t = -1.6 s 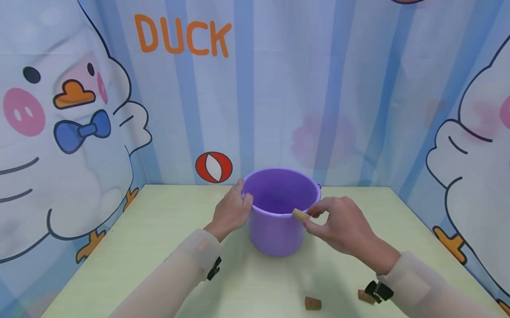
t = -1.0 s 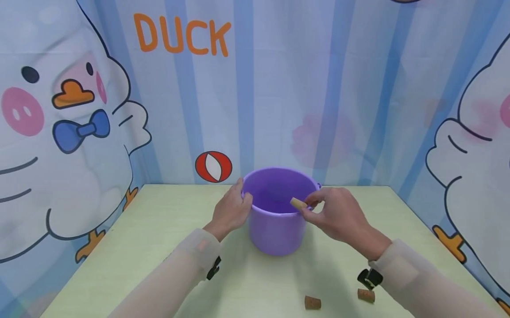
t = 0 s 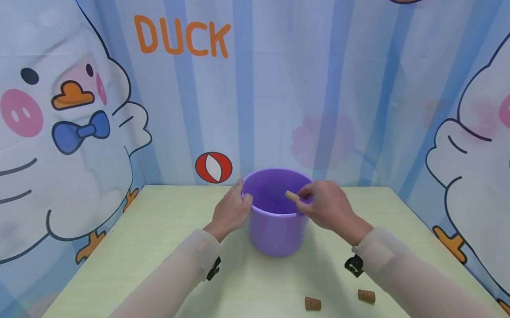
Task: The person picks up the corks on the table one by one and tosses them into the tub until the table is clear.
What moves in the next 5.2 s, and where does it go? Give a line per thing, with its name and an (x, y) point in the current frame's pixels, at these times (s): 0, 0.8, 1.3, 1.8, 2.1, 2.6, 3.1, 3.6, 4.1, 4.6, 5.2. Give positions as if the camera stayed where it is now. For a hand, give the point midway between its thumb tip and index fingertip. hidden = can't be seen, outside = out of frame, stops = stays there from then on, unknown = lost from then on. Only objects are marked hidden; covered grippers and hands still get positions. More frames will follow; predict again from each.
right hand: (291, 198) (290, 199) (293, 198) (299, 200) (302, 205) (306, 214) (306, 225) (304, 235) (302, 246) (302, 258) (302, 269)

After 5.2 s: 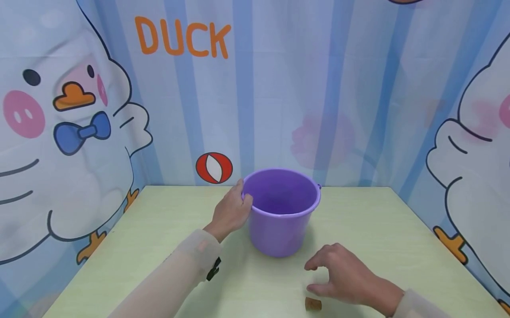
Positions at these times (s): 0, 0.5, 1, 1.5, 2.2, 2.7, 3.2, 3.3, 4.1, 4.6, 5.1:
brown cork: (313, 304) (313, 304) (313, 304) (313, 304) (311, 301) (311, 290) (308, 275) (308, 272) (306, 248) (305, 234) (304, 220)
right hand: (302, 269) (302, 276) (302, 285) (305, 292) (308, 292) (305, 283) (303, 270) (303, 268) (300, 245) (298, 232) (298, 220)

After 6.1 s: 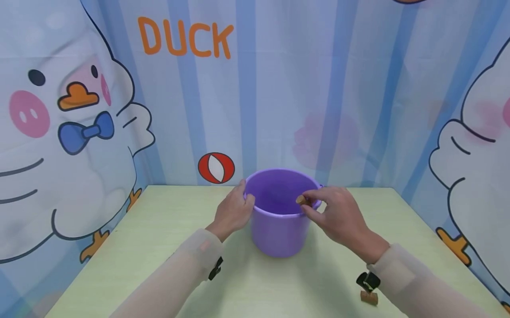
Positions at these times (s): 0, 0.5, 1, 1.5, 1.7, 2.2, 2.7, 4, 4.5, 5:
right hand: (296, 202) (292, 199) (289, 200) (293, 193) (293, 194) (296, 193) (301, 196) (317, 209) (320, 219) (322, 233)

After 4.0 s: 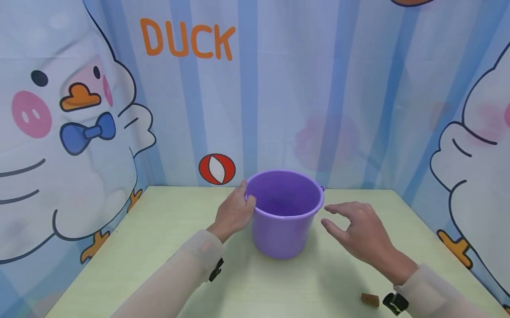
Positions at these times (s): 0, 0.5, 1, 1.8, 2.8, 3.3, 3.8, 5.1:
brown cork: (370, 299) (370, 299) (370, 299) (370, 299) (370, 299) (370, 299) (367, 298) (350, 261)
right hand: (318, 210) (321, 221) (323, 235) (332, 252) (347, 272) (352, 281) (357, 286) (338, 259)

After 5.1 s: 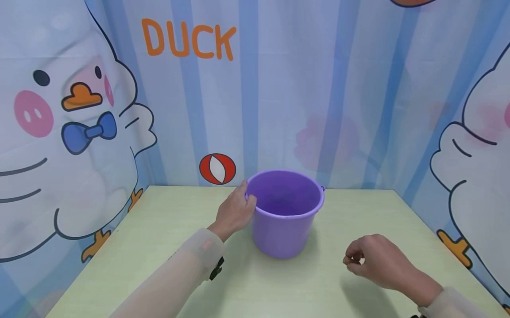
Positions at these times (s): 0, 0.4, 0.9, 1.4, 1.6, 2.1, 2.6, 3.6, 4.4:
brown cork: (350, 261) (347, 253) (343, 243) (339, 233) (337, 229) (331, 222) (325, 213) (310, 199) (301, 199)
right hand: (339, 259) (335, 252) (333, 243) (329, 233) (328, 230) (321, 221) (316, 215) (303, 202) (294, 200)

